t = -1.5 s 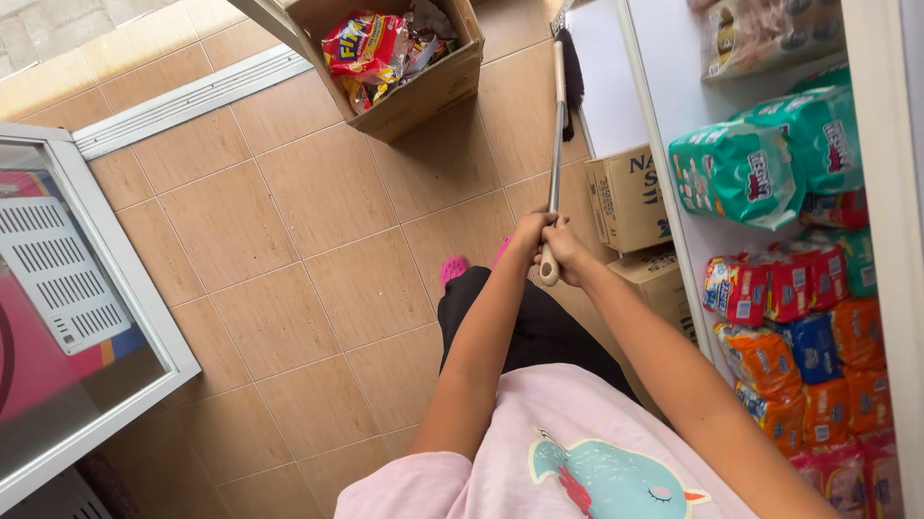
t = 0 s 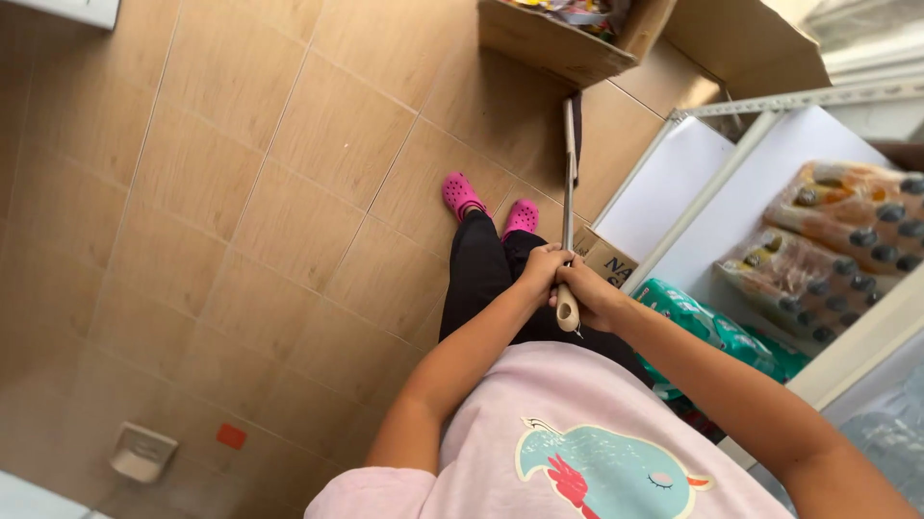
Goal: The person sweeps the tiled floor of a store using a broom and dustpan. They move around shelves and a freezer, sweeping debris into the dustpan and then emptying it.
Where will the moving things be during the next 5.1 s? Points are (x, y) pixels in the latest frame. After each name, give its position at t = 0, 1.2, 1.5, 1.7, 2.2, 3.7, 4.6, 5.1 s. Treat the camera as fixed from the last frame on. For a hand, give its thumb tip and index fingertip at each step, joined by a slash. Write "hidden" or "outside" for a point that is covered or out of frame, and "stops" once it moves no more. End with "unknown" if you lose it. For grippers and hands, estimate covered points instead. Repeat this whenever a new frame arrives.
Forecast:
broom with beige handle: (569, 209) (302, 264) (347, 146) (376, 44) outside outside outside outside
left hand: (569, 249)/(574, 251) (353, 233)/(365, 237) (413, 111)/(420, 109) outside outside outside outside/(14, 103) (37, 44)/(37, 42)
right hand: (554, 274)/(554, 259) (330, 249)/(333, 250) (387, 102)/(390, 105) outside outside outside outside outside

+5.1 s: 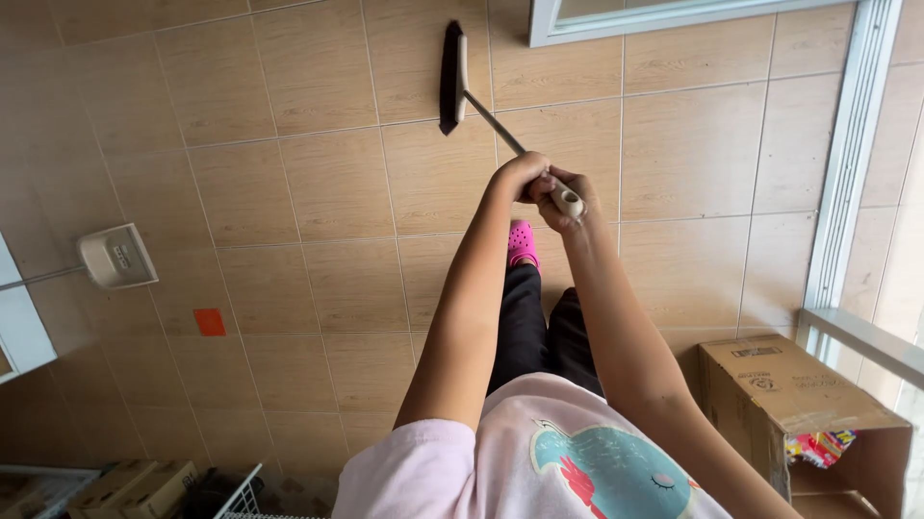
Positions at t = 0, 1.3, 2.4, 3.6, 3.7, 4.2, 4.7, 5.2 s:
broom with beige handle: (502, 133) outside outside outside outside outside outside (646, 507)
left hand: (545, 172)/(550, 177) outside outside outside outside outside (847, 399)/(828, 392) (611, 461)/(606, 443)
right hand: (549, 167)/(544, 172) outside outside outside outside outside outside outside/(672, 511)

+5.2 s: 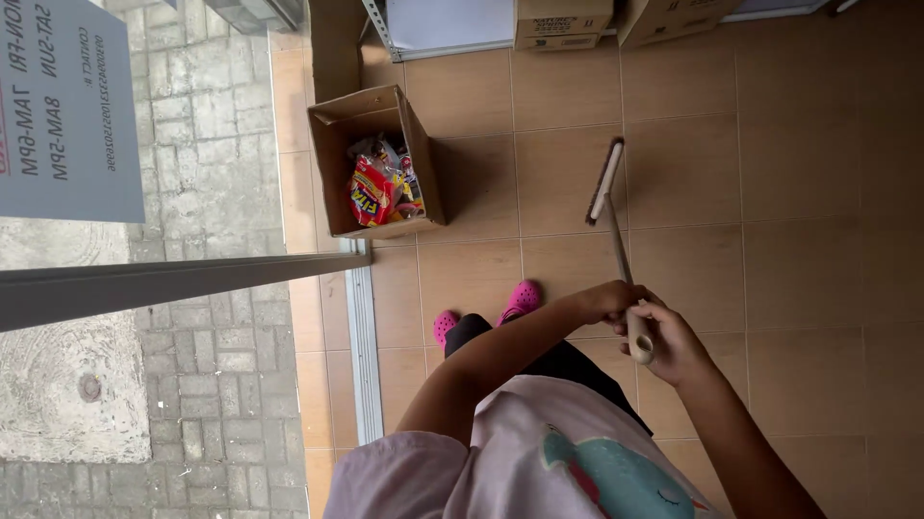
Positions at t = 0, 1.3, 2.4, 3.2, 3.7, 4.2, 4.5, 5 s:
broom with beige handle: (621, 257) (470, 31) outside (478, 13) (510, 139) (439, 245) (424, 248) (677, 188)
left hand: (642, 286)/(647, 307) (474, 62)/(487, 62) (406, 20)/(418, 21) (508, 14)/(516, 3) (517, 120)/(529, 115) (475, 220)/(474, 214) (490, 240)/(485, 242) (574, 160)/(592, 153)
right hand: (635, 307)/(624, 298) (461, 73)/(460, 82) outside/(398, 8) outside (528, 97)/(538, 101) (442, 210)/(449, 210) (434, 205)/(441, 206) (602, 116)/(599, 141)

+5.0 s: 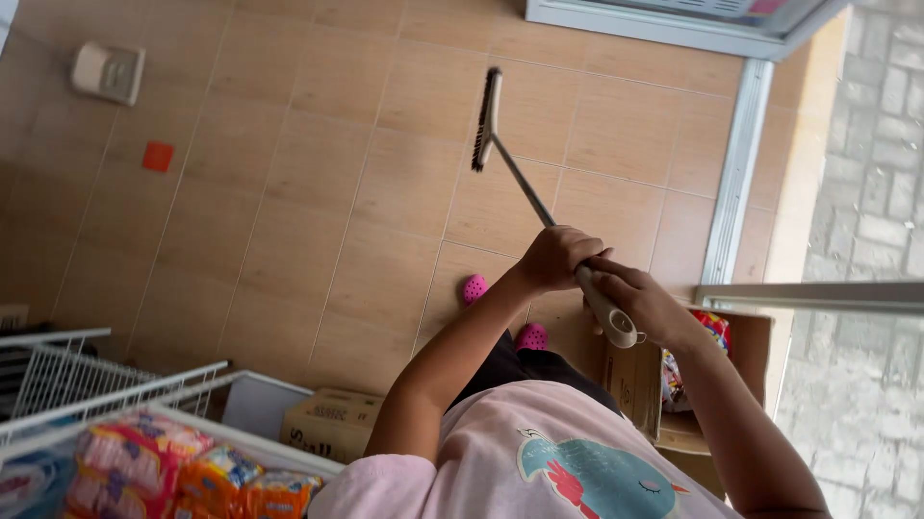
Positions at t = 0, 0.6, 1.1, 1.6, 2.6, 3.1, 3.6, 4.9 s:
broom with beige handle: (534, 202) (223, 325) (42, 147) outside outside outside outside outside
left hand: (609, 258)/(588, 259) (300, 236)/(303, 235) (149, 157)/(128, 147) outside outside outside outside outside
right hand: (601, 275)/(590, 263) (161, 210)/(207, 240) outside outside outside outside outside outside

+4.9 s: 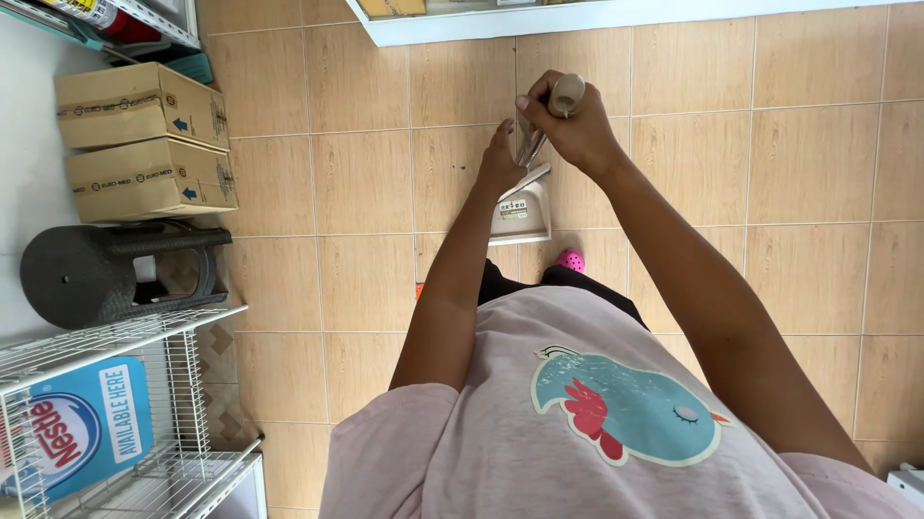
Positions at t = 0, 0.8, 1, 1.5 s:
broom with beige handle: (537, 141) (555, 137) stops
left hand: (538, 167)/(508, 117) (551, 175)/(519, 120) (542, 178)/(525, 133) (539, 183)/(535, 138)
right hand: (519, 101)/(530, 110) (544, 89)/(553, 101) (533, 103)/(543, 112) (528, 107)/(539, 116)

